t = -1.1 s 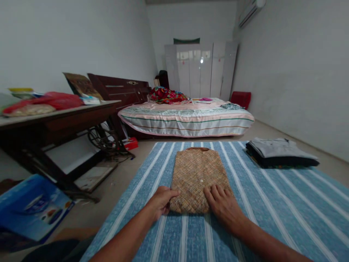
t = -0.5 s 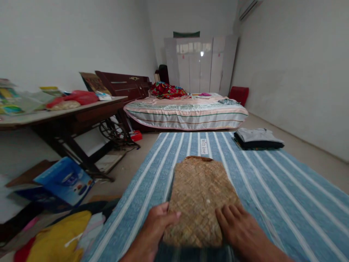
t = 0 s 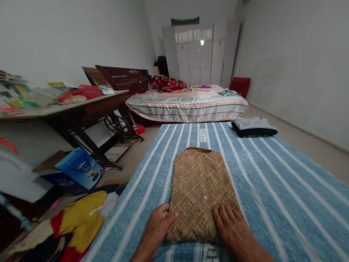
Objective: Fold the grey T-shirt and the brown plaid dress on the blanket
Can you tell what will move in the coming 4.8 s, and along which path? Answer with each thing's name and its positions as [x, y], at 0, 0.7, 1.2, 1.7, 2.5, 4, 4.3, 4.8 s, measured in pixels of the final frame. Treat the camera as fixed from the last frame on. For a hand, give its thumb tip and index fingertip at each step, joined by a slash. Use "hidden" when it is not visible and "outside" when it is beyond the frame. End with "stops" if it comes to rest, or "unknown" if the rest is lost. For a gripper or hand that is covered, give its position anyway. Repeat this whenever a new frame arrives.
brown plaid dress: [201, 192] [198, 190] [198, 183] [198, 164] [201, 166] [201, 165] [201, 164] [192, 152]
left hand: [180, 211]/[178, 211] [222, 191]/[229, 189] [213, 190]/[221, 191] [174, 154]/[186, 162] [183, 163]/[183, 164] [177, 168]/[174, 167] [178, 164]/[176, 164] [181, 169]/[183, 172]
right hand: [222, 222]/[214, 209] [224, 222]/[213, 210] [227, 211]/[220, 214] [205, 154]/[208, 157] [213, 152]/[216, 151] [191, 178]/[185, 170] [189, 170]/[185, 165] [194, 142]/[191, 142]

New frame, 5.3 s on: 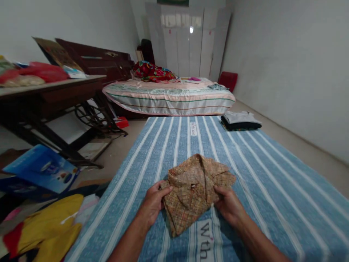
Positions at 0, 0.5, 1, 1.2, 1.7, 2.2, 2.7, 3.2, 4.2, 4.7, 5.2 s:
brown plaid dress: [195, 189] [197, 193] [195, 196] stops
left hand: [174, 188]/[172, 183] [172, 188]/[168, 178] [159, 208]/[157, 208] [163, 224]/[161, 226] [166, 232]/[163, 234] [168, 234]/[165, 241] [166, 231]/[164, 241] [163, 231]/[159, 246] [199, 218]/[203, 215] [180, 173]/[181, 170] [181, 173]/[185, 172]
right hand: [215, 187]/[209, 183] [224, 182]/[223, 178] unknown

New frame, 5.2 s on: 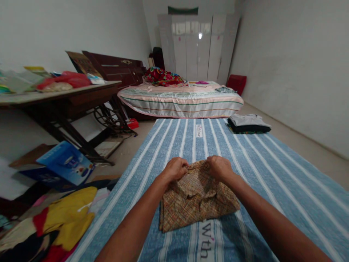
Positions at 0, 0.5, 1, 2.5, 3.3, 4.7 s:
left hand: [185, 171]/[189, 170] [186, 169]/[188, 171] [186, 171]/[187, 173] [185, 173]/[184, 175] [217, 174]/[216, 177] [204, 216]/[211, 210]
right hand: [213, 166]/[210, 165] [214, 167]/[209, 164] [210, 168]/[208, 167] [208, 167]/[206, 168] [219, 175]/[213, 167] [210, 195]/[211, 182]

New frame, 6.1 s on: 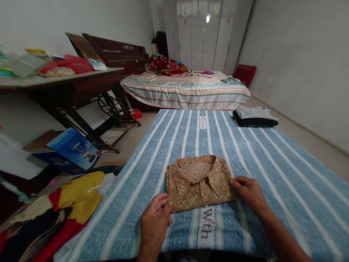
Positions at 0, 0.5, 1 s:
left hand: [172, 201]/[167, 197] [168, 205]/[166, 202] [167, 207]/[167, 201]
right hand: [231, 181]/[231, 187] [233, 184]/[236, 193] [233, 182]/[233, 180]

